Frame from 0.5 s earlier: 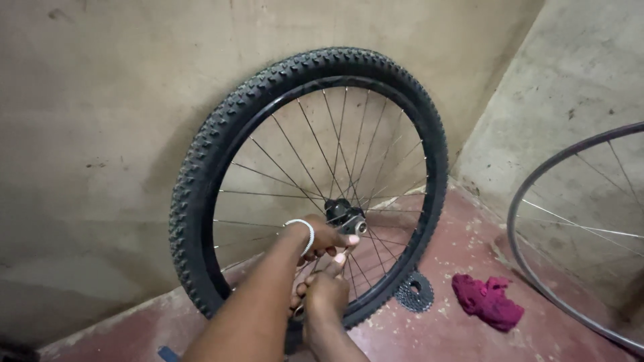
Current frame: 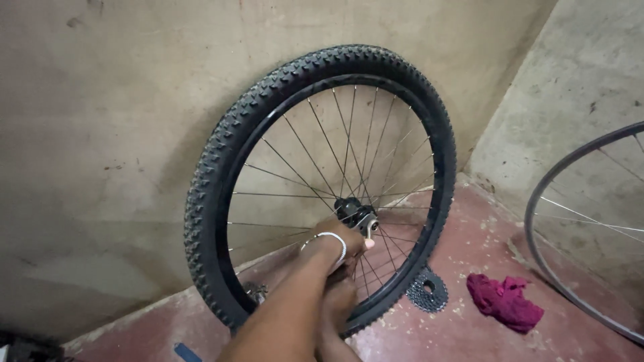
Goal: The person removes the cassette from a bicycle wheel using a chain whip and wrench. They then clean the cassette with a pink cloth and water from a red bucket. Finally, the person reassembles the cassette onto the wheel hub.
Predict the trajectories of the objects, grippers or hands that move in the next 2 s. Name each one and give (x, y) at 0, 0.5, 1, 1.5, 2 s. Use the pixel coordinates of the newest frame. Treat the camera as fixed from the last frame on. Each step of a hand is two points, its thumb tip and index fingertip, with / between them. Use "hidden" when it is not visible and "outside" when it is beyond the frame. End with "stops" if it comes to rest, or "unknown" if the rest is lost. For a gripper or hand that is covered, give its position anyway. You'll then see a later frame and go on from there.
silver ring wrench: (342, 269) (380, 280) (370, 259) (367, 266) (360, 278)
left hand: (372, 243)/(352, 243) (366, 227)/(342, 249) (364, 229)/(345, 251) (351, 237)/(346, 251) (348, 244)/(345, 251)
right hand: (349, 258)/(328, 284) (393, 278)/(367, 300) (367, 264)/(347, 244) (378, 241)/(350, 225) (365, 250)/(349, 228)

